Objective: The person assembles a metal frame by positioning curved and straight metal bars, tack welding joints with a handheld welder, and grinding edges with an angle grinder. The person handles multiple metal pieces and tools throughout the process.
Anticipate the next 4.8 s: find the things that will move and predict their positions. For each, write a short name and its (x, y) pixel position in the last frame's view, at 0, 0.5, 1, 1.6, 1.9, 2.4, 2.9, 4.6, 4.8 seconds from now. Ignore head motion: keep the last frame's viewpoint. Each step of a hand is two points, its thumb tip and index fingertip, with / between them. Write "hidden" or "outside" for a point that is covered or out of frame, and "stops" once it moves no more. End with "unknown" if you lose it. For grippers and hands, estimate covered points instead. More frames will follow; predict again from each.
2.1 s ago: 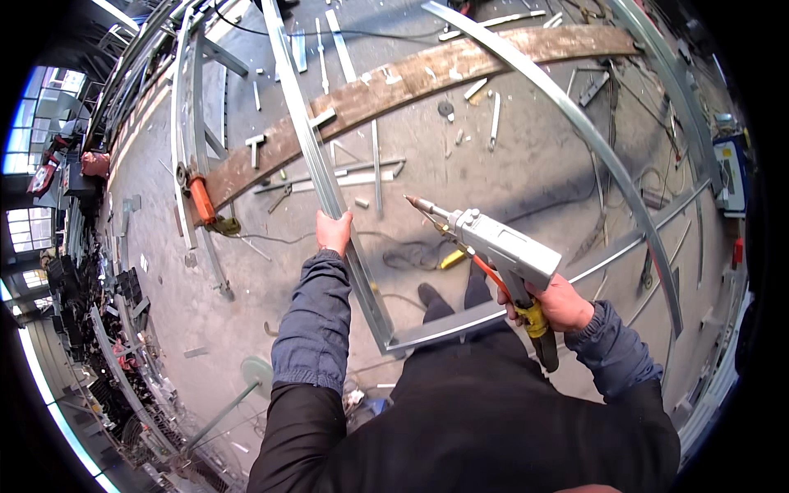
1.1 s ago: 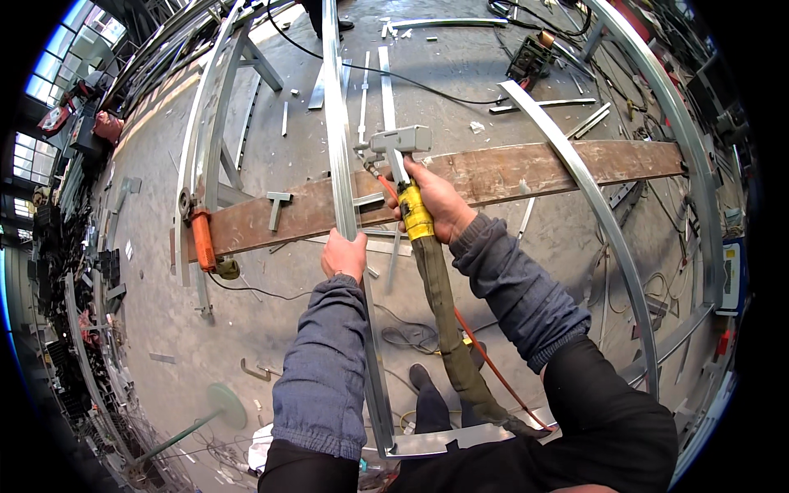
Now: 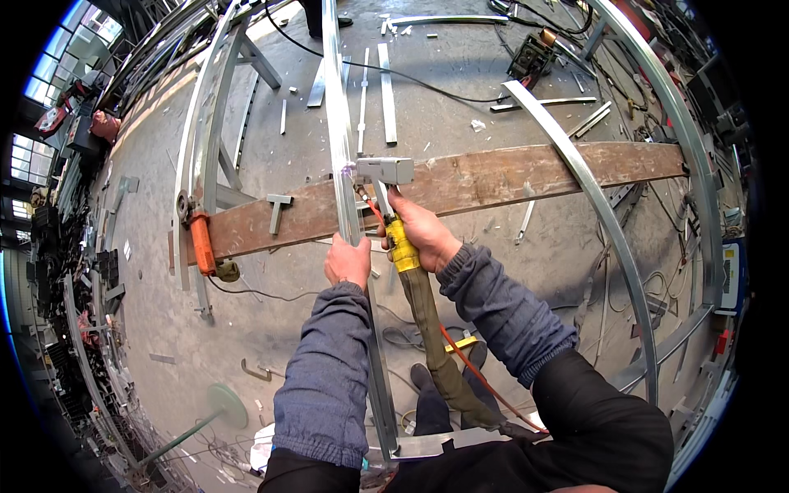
handheld welding gun with yellow grip: (386, 182) (380, 184) (381, 185) (551, 307) (569, 413) (598, 437) (664, 410) (720, 333) (717, 328)
long rectangular galvanized metal tube: (609, 222) (609, 222) (609, 222) (609, 222) (609, 222) (609, 222) (609, 222) (594, 305) (591, 313)
left hand: (363, 239)/(347, 240) (365, 237)/(347, 242) (364, 238)/(347, 240) (361, 232)/(342, 233) (385, 266)/(356, 241) (490, 418)/(498, 402) (609, 358)/(633, 335) (657, 353)/(650, 323) (650, 360)/(643, 331)
right hand: (394, 188)/(381, 214) (387, 194)/(378, 213) (389, 192)/(377, 212) (563, 327)/(536, 327) (570, 435)/(566, 420) (591, 458)/(602, 435) (653, 432)/(660, 416) (720, 350)/(714, 339) (716, 347)/(712, 335)

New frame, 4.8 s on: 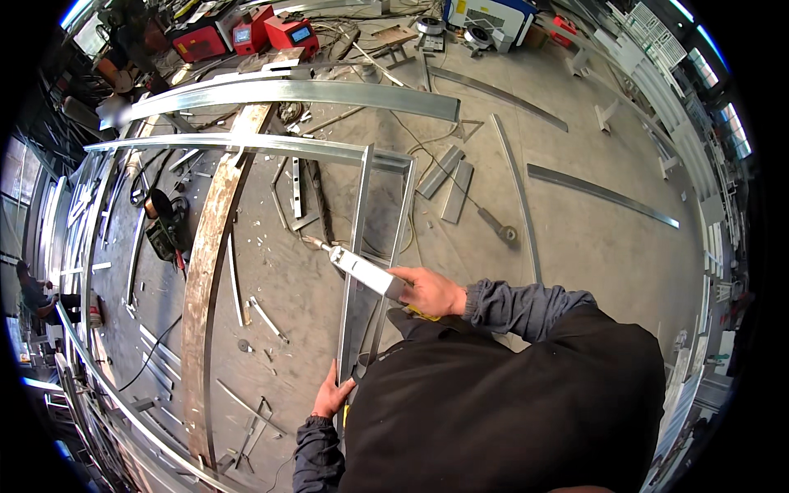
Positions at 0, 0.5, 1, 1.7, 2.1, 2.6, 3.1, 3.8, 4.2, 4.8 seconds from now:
handheld welding gun with yellow grip: (367, 272) (361, 291) (366, 295) (393, 263) (381, 260) (365, 264) (347, 274) (349, 276) (333, 271) (344, 282)
long rectangular galvanized metal tube: (345, 339) (359, 353) (367, 357) (379, 360) (385, 372) (387, 375) (382, 383) (382, 390) (378, 381) (382, 379)
left hand: (355, 381)/(333, 361) (360, 387)/(349, 374) (366, 379)/(362, 371) (370, 367)/(366, 363) (376, 359)/(370, 364) (375, 358)/(372, 366) (376, 356)/(371, 361) (376, 371)/(371, 368) (370, 361)/(368, 355) (376, 368)/(369, 362)
right hand: (390, 294)/(381, 277) (383, 306)/(375, 290) (386, 312)/(379, 295) (411, 285)/(412, 290) (396, 270)/(400, 279) (382, 275)/(389, 283) (366, 281)/(374, 284) (367, 286)/(379, 290) (354, 280)/(365, 286) (365, 293)/(372, 296)

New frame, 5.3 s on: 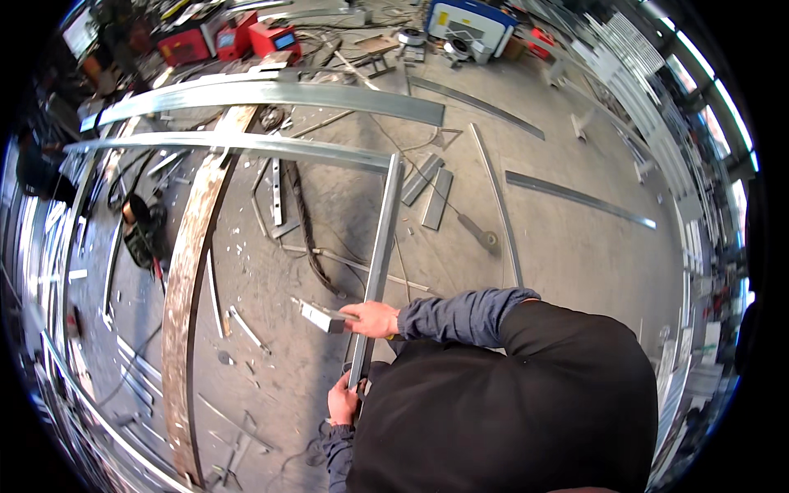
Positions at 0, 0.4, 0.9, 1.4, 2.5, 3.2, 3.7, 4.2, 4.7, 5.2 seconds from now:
handheld welding gun with yellow grip: (323, 318) (311, 322) (320, 322) (424, 157) (308, 135) (302, 230) (321, 217) (344, 213) stops
long rectangular galvanized metal tube: (360, 357) (335, 355) (326, 368) (339, 366) (377, 404) (386, 370) (383, 367) (382, 363) (369, 355) (346, 382)
left hand: (365, 378)/(355, 371) (353, 386)/(351, 382) (351, 392)/(348, 387) (355, 383)/(348, 381) (367, 406)/(355, 397) (372, 399)/(360, 392) (370, 388)/(359, 383) (374, 385)/(361, 381) (370, 380)/(360, 372) (342, 406)/(325, 394)
right hand: (343, 324)/(340, 315) (329, 331)/(324, 318) (341, 330)/(332, 321) (436, 187)/(418, 184) (327, 132)/(325, 142) (313, 237)/(319, 228) (333, 210)/(336, 208) (357, 205)/(356, 202) (374, 231)/(370, 231) (404, 265)/(366, 270)

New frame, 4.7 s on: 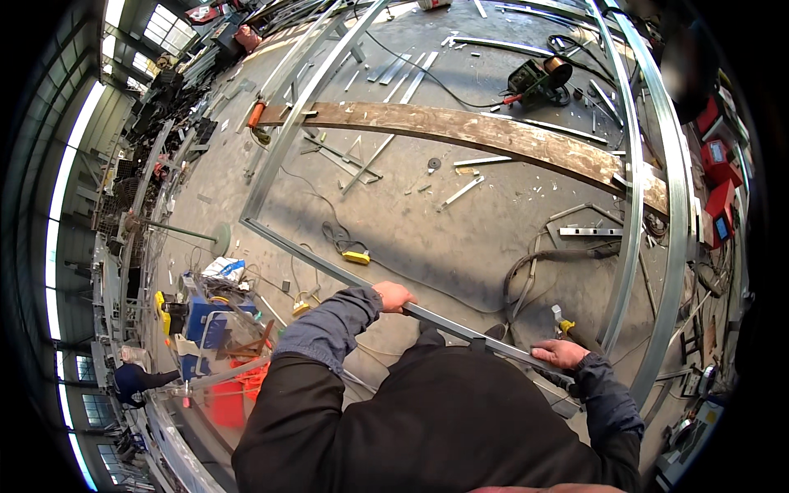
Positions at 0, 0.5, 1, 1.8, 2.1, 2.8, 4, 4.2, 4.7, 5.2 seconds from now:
long rectangular galvanized metal tube: (425, 316) (406, 289) (409, 271) (454, 244) (408, 193) (379, 167) (308, 212) stops
left hand: (402, 312)/(411, 305) (383, 284)/(398, 272) (365, 275)/(379, 250) (492, 341)/(521, 323) (478, 322)/(495, 304) (474, 319)/(489, 295) (333, 464)/(334, 459) (349, 469)/(352, 466) (350, 441)/(352, 439) (335, 412)/(337, 411)
right hand: (538, 350)/(539, 343) (500, 374)/(505, 338) (444, 343)/(465, 329) (452, 431)/(451, 432) (463, 446)/(463, 451) (460, 434)/(454, 432) (435, 415)/(442, 409) (414, 392)/(423, 386) (409, 355)/(420, 351) (329, 321)/(339, 321)

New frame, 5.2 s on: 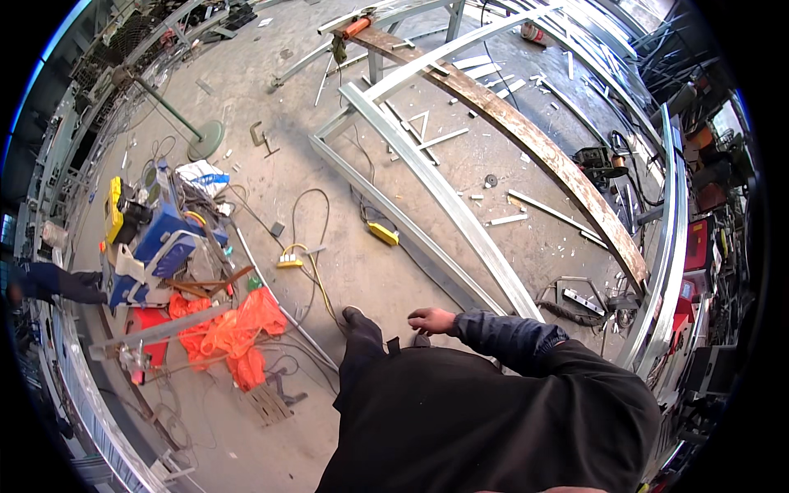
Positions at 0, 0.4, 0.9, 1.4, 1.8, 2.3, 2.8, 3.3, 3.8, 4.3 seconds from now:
long rectangular galvanized metal tube: (446, 197) (446, 197) (446, 197) (446, 197) (446, 197) (446, 197) (446, 197) (446, 197) (446, 197) (516, 320)
orange angle grinder: (356, 26) (356, 26) (356, 26) (356, 26) (361, 27) (348, 23) (317, 101) (361, 281) (436, 405) outside
left hand: (354, 419)/(349, 414) (282, 344)/(279, 339) (274, 160)/(280, 153) (307, 86)/(309, 82) (356, 42)/(350, 43) (339, 44)/(340, 43) (290, 107)/(303, 109) (309, 235)/(352, 254) (405, 349)/(417, 368) (539, 349)/(562, 339)
right hand: (409, 320)/(409, 320) (348, 235)/(351, 237) (329, 164)/(331, 176) (339, 95)/(340, 105) (330, 111)/(326, 120) (320, 96)/(320, 106) (309, 109)/(330, 110) (369, 283)/(393, 287) (436, 408)/(441, 396) outside

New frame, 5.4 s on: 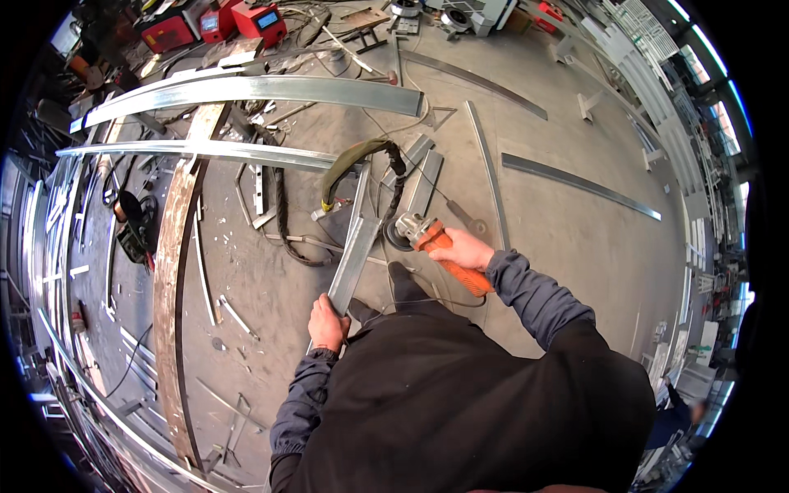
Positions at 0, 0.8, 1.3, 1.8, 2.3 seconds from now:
long rectangular galvanized metal tube: (324, 327) (320, 354) stops
orange angle grinder: (444, 250) (436, 238) (436, 241) (428, 233) (427, 230)
right hand: (432, 256)/(434, 241) (424, 242)/(424, 232) (423, 244)/(426, 234) (417, 238)/(417, 230) (417, 236)/(412, 226)

